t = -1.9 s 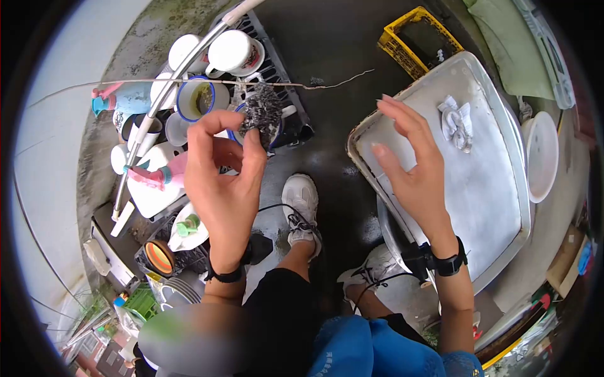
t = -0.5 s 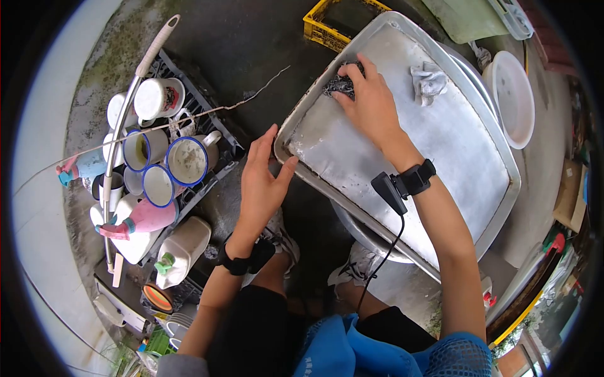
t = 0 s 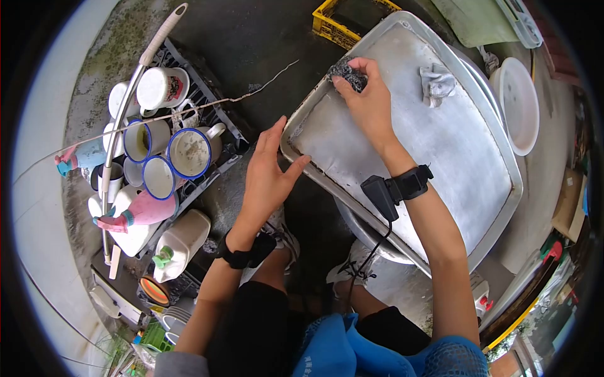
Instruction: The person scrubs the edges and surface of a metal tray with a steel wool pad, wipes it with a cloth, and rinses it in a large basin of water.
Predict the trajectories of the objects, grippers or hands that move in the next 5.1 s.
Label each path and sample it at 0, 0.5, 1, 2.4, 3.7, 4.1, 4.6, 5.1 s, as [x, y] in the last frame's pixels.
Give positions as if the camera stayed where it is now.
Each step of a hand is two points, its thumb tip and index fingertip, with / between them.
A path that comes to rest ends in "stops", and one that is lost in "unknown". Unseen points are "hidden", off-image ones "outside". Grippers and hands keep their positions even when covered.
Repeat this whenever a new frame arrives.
steel wool pad: [346, 74] [323, 90] [381, 52] [351, 69] [365, 73] [314, 121] [369, 66] [308, 136]
large rectangular metal tray: [406, 146] [404, 144] [395, 149] [384, 152] [446, 189] stops
left hand: [305, 159]/[284, 118] [306, 159]/[285, 117] [305, 159]/[283, 120] [293, 153]/[279, 119] [353, 81]/[374, 77] [296, 134]/[321, 128] [364, 58]/[376, 63] [293, 143]/[310, 144]
right hand: [336, 79]/[351, 67] [321, 85]/[333, 78] [383, 65]/[388, 38] [342, 69]/[349, 63] [334, 200]/[343, 181] [341, 203]/[343, 188] stops

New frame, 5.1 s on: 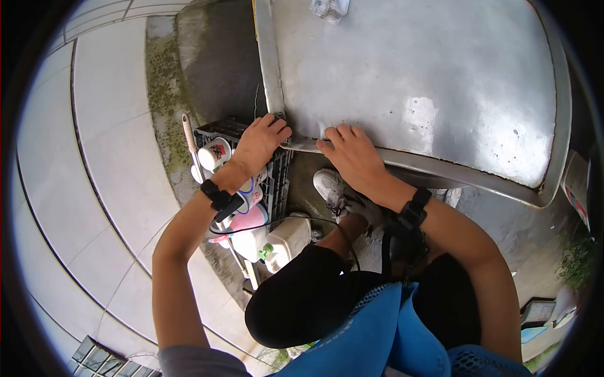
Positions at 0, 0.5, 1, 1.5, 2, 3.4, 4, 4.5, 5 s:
steel wool pad: [280, 127] [279, 55] [283, 100] [276, 83] [278, 66] [283, 135] [282, 124] [301, 102] [278, 90]
large rectangular metal tray: [415, 75] [413, 76] [413, 78] [412, 78] [413, 79] [411, 76] [420, 70] [436, 47] [426, 40]
left hand: [275, 138]/[285, 131] [267, 59]/[278, 50] [274, 104]/[284, 98] [267, 87]/[278, 79] [270, 66]/[279, 59] [278, 143]/[278, 133] [281, 124]/[283, 124] [299, 100]/[304, 97] [270, 87]/[279, 85]
right hand: [336, 155]/[327, 143] [333, 154]/[326, 143] [333, 153]/[324, 141] [332, 152]/[324, 141] [333, 153]/[325, 140] [332, 152]/[323, 141] [347, 152]/[333, 141] [368, 125]/[360, 112] [357, 103]/[348, 91]

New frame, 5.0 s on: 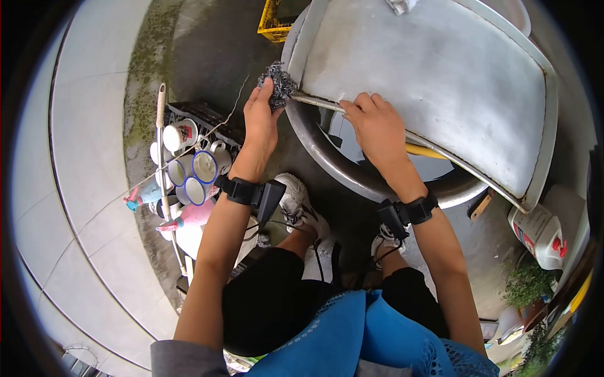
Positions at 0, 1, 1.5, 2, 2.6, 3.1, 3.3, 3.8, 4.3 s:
steel wool pad: [277, 85] [243, 97] [247, 106] [250, 111] [244, 99] [268, 68] [266, 67] [279, 48] [276, 47]
large rectangular metal tray: [425, 80] [406, 80] [406, 80] [406, 80] [389, 78] [403, 75] stops
left hand: [271, 79]/[279, 80] [231, 95]/[239, 93] [235, 103]/[243, 102] [239, 106]/[248, 107] [237, 95]/[244, 94] [277, 73]/[257, 56] [274, 72]/[254, 56] [288, 53]/[273, 46] [284, 53]/[268, 53]
right hand: [351, 118]/[346, 105] [373, 143]/[365, 144] [311, 112]/[298, 109] [358, 135]/[354, 135] [304, 116]/[304, 93] [309, 115]/[312, 104] [310, 113]/[312, 104] [319, 115]/[314, 104] [313, 114]/[316, 105]

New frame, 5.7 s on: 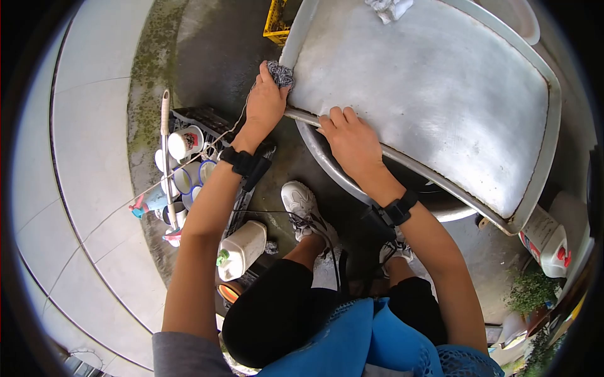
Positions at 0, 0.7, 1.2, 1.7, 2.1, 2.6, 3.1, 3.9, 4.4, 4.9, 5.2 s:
steel wool pad: [279, 75] [297, 35] [315, 118] [392, 184] [394, 167] [380, 174] [281, 109] [295, 90] [359, 136] [353, 142] [349, 177]
large rectangular metal tray: [427, 94] [418, 93] [417, 89] [414, 89] [416, 85] [409, 79] [410, 74] [403, 64] [388, 75] [387, 82] [387, 82]
left hand: [288, 81]/[264, 69] [305, 45]/[287, 41] [315, 141]/[298, 110] [295, 115]/[283, 97] [291, 118]/[286, 100] [294, 110]/[288, 95] [303, 110]/[297, 102] [300, 113]/[294, 103] [276, 109]/[271, 100] [277, 129]/[267, 131] [280, 131]/[266, 135]
right hand: [331, 134]/[329, 125] [331, 144]/[333, 131] [349, 145]/[361, 99] [383, 188]/[376, 169] [390, 176]/[388, 155] [380, 185]/[376, 167] [280, 113]/[281, 102] [291, 90]/[294, 85] [360, 134]/[359, 124] [354, 142]/[353, 128] [350, 184]/[345, 169]

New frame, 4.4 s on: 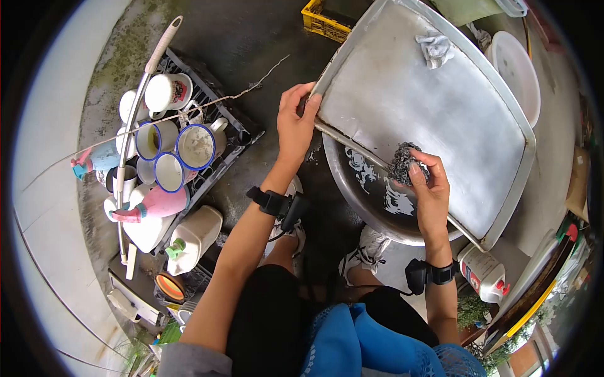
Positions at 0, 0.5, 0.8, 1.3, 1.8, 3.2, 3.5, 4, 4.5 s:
steel wool pad: [408, 165] [400, 168] [382, 197] [388, 190] [379, 191] [343, 104] [345, 74] [318, 111] [344, 62]
large rectangular metal tray: [427, 115] [434, 125] [434, 125] [434, 125] [434, 125] [439, 144] stops
left hand: [316, 98]/[311, 85] [333, 125]/[325, 124] [336, 129]/[320, 127] [329, 127]/[318, 134] [335, 147]/[332, 149] [326, 99]/[354, 92] [328, 67]/[354, 69] [297, 119]/[319, 116] [323, 59]/[347, 67]
right hand: [412, 165]/[410, 154] [403, 169]/[401, 155] [381, 204]/[379, 188] [386, 185]/[383, 178] [384, 185]/[378, 175] [361, 167]/[370, 145] [362, 164]/[372, 150] [371, 165]/[372, 157] [370, 165]/[371, 155]

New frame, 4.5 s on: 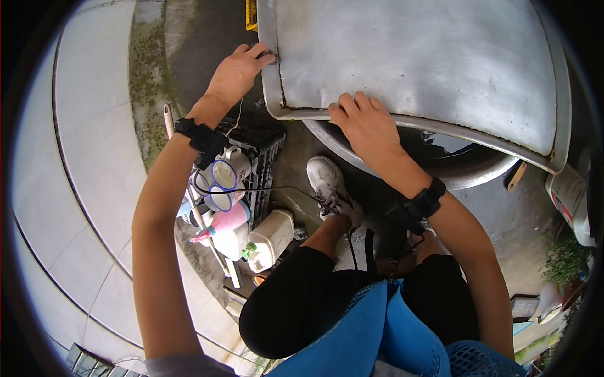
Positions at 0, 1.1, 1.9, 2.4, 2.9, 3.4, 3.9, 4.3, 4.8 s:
steel wool pad: [267, 57] [278, 111] [401, 141] [371, 160] [377, 112] [494, 150] [379, 132] [485, 147] [323, 123]
large rectangular metal tray: [415, 52] [417, 52] [421, 51] [421, 51] [421, 51] [404, 45] [404, 49] [405, 44] [408, 48]
left hand: [249, 69]/[272, 58] [272, 114]/[279, 103] [385, 131]/[386, 111] [359, 169]/[369, 149] [360, 123]/[358, 74] [264, 94]/[249, 86] [266, 96]/[265, 83] stops
right hand: [347, 122]/[341, 112] [348, 123]/[340, 112] [418, 138]/[420, 133] [386, 159]/[377, 143] [371, 125]/[375, 78] [498, 161]/[494, 138] [389, 135]/[367, 130] [491, 154]/[487, 141] [330, 128]/[328, 130]

